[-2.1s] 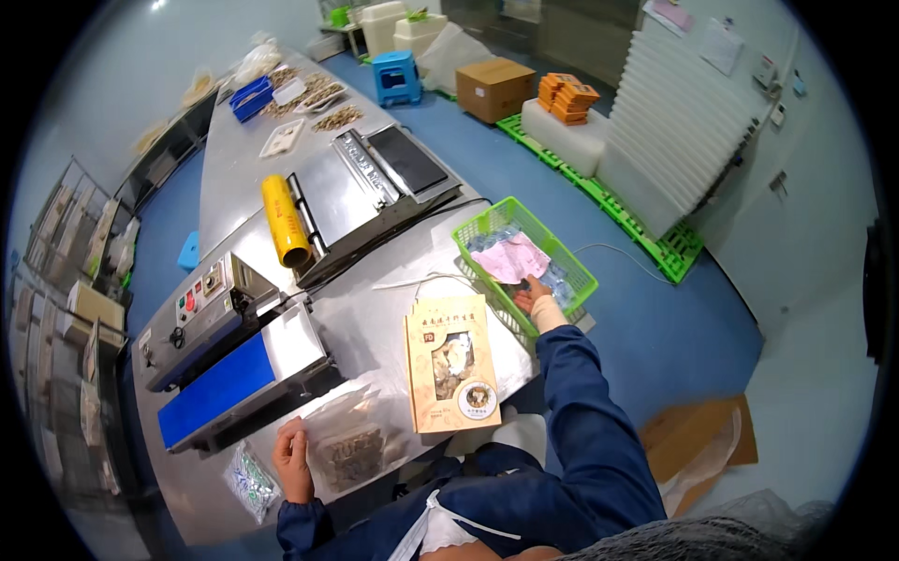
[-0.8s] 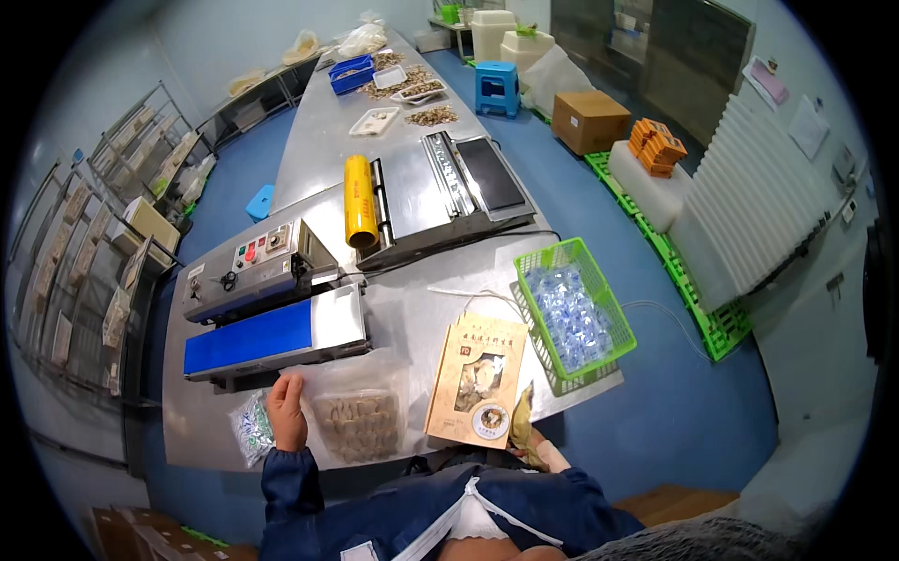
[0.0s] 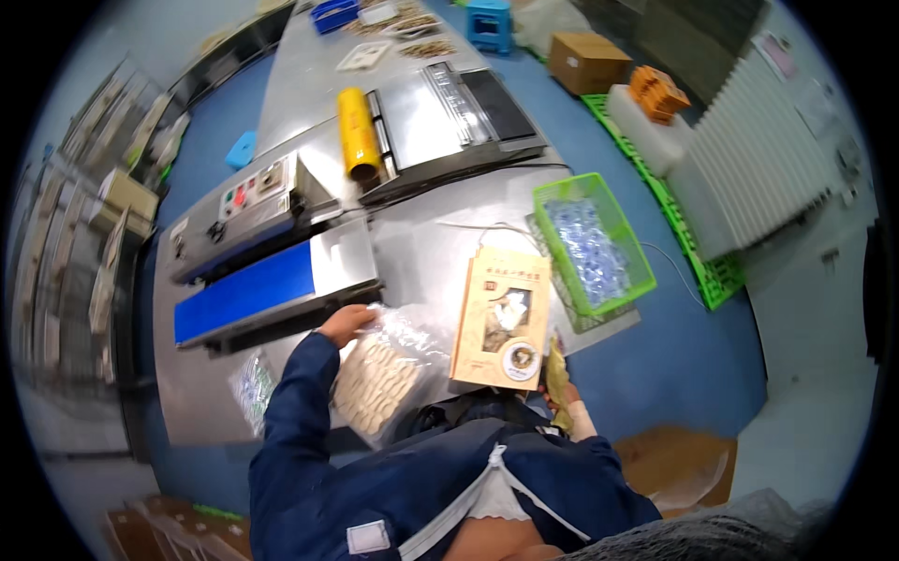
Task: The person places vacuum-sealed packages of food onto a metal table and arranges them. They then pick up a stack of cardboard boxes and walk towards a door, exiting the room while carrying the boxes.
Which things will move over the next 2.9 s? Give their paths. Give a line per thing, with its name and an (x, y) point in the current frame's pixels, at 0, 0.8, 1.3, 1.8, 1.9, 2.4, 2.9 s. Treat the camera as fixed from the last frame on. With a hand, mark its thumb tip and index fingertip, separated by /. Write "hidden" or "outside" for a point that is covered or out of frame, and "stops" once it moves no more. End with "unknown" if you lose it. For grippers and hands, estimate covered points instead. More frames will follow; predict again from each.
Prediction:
pink paper slip with yellow back: (556, 376) (558, 372) (496, 317) (506, 311) stops
clear vacuum-sealed food package: (382, 376) (393, 360) (399, 356) (422, 356) stops
left hand: (375, 312)/(377, 318) (352, 314)/(351, 312) (363, 327)/(343, 315) (394, 319)/(370, 298) (440, 317)/(420, 290) (691, 323)/(697, 311) (716, 264)/(717, 258)
right hand: (555, 374)/(545, 381) (560, 366)/(550, 371) (521, 315)/(533, 297) (597, 348)/(604, 334) (630, 365)/(635, 355) (752, 357)/(751, 354) (814, 240)/(814, 231)

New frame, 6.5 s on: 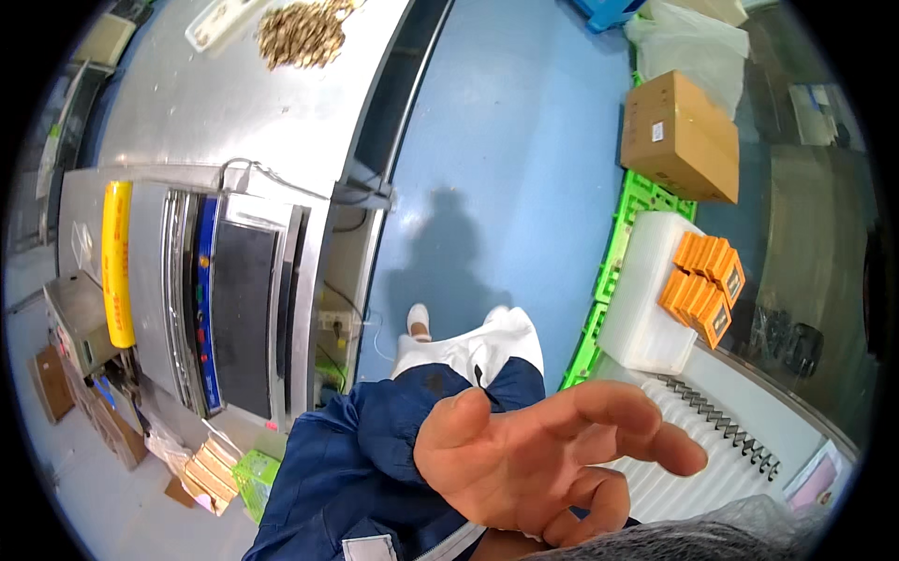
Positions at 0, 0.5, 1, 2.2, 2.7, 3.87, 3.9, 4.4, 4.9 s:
left hand: (464, 387)/(659, 400) (751, 249)/(826, 228) (745, 145)/(793, 187) outside/(719, 5) outside/(763, 18) (668, 113)/(653, 96) (666, 116)/(651, 98) (622, 130)/(592, 102) (634, 120)/(611, 95)

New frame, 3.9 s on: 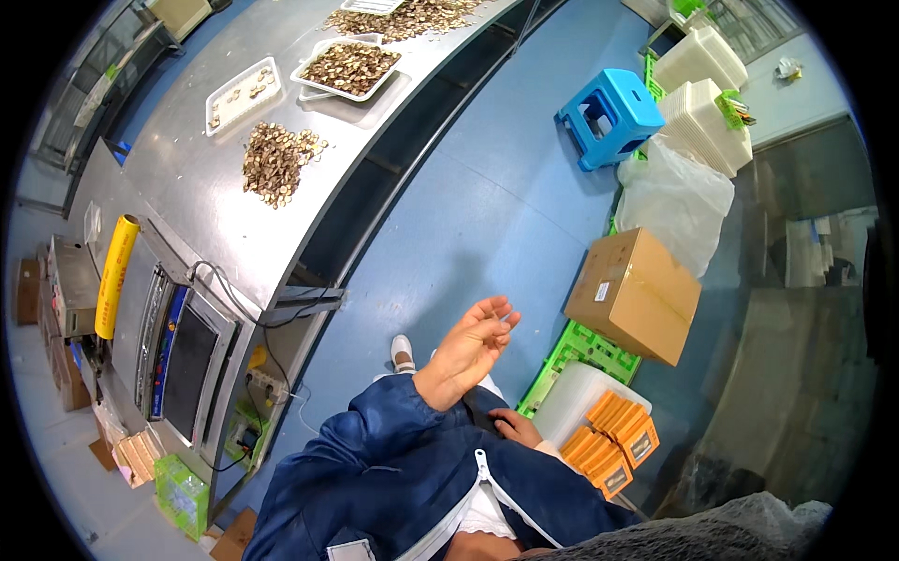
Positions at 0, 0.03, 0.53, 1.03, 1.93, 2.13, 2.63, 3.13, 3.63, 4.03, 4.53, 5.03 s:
left hand: (504, 324)/(503, 301) (504, 326)/(504, 301) (479, 322)/(470, 285) (488, 317)/(485, 284) (521, 384)/(635, 359) (469, 422)/(614, 379) (591, 446)/(627, 440) (544, 486)/(570, 474) (498, 390)/(521, 387) (426, 368)/(429, 363) (448, 422)/(454, 428) (438, 364)/(447, 369)
right hand: (497, 423)/(491, 413) (497, 423)/(492, 412) (504, 420)/(498, 411) (511, 415)/(504, 406) (526, 413)/(518, 403) (529, 410)/(522, 401) (532, 409)/(525, 401) (528, 407)/(520, 400) (524, 403)/(512, 402) (523, 415)/(516, 405) (531, 383)/(514, 382) (530, 330)/(514, 329)

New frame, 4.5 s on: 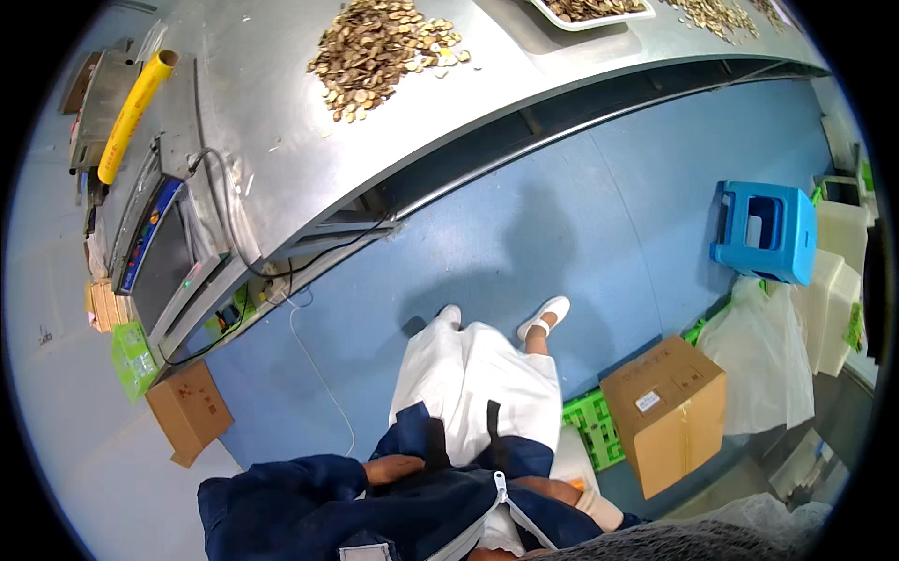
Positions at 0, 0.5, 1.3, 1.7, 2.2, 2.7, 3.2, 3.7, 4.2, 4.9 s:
left hand: (422, 468)/(426, 468) (449, 401)/(456, 407) (403, 197)/(387, 192) (397, 193)/(384, 188) (445, 232)/(445, 220) (490, 198)/(494, 184) (521, 166)/(531, 152) (439, 212)/(436, 199) (426, 280)/(426, 278) (433, 225)/(440, 218)
right hand: (525, 500)/(511, 483) (564, 434)/(550, 419) (605, 355)/(606, 347) (593, 370)/(596, 362) (593, 370)/(594, 364) (586, 381)/(588, 377) (580, 397)/(584, 390) (587, 362)/(589, 353) (582, 381)/(586, 374) (572, 382)/(577, 374)

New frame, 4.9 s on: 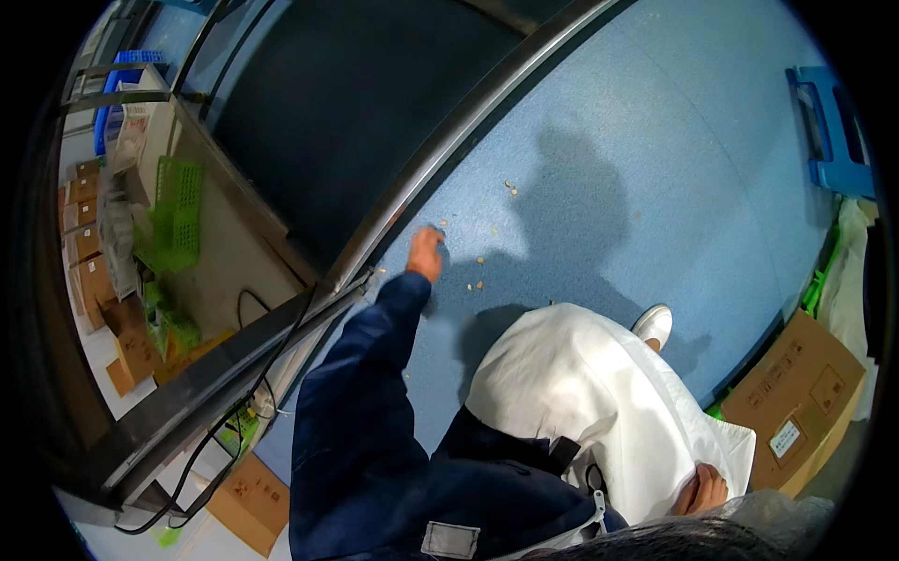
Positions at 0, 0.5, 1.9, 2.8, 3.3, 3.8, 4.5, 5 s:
handful of small dried root slices: (476, 280) (476, 280) (476, 280) (477, 256) (481, 263) (481, 250) (624, 287) hidden
left hand: (433, 252)/(440, 238) (449, 260)/(449, 259) (467, 296)/(453, 278) (494, 248)/(492, 236) (490, 259)/(488, 251) (490, 247)/(488, 247) (565, 234)/(560, 244) unknown
right hand: (696, 483)/(704, 467) (708, 471)/(712, 459) (703, 476)/(709, 463) (696, 477)/(705, 462) (696, 480)/(705, 466) (696, 478)/(704, 464) (734, 427)/(739, 420) (720, 394)/(715, 389)

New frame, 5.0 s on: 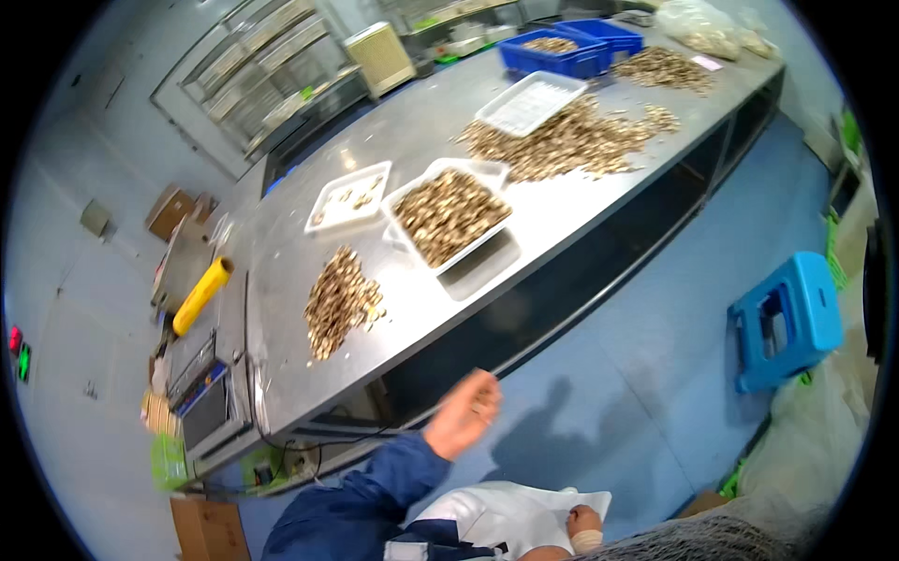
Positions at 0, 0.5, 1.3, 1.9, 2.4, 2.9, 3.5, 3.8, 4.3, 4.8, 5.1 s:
handful of small dried root slices: (480, 403) (391, 302) hidden hidden hidden hidden hidden hidden hidden hidden hidden
creased pink paper form: (707, 63) (707, 63) (707, 63) (707, 63) (707, 63) (700, 72) (698, 21) (809, 120) (836, 367) hidden hidden
left hand: (485, 377)/(487, 387) (381, 273)/(388, 283) (675, 142)/(675, 139) (678, 130)/(668, 128) (671, 105)/(662, 108) (704, 85)/(700, 92) (735, 95)/(722, 103) (827, 185)/(792, 186) (815, 424)/(788, 441) unknown
right hand: (572, 513)/(572, 512) (659, 544)/(657, 542) (774, 363)/(771, 363) (763, 135)/(760, 134) (717, 83)/(713, 80) (699, 88)/(699, 88) (708, 53)/(705, 47) (775, 132)/(783, 130) (760, 289)/(761, 310) outside outside

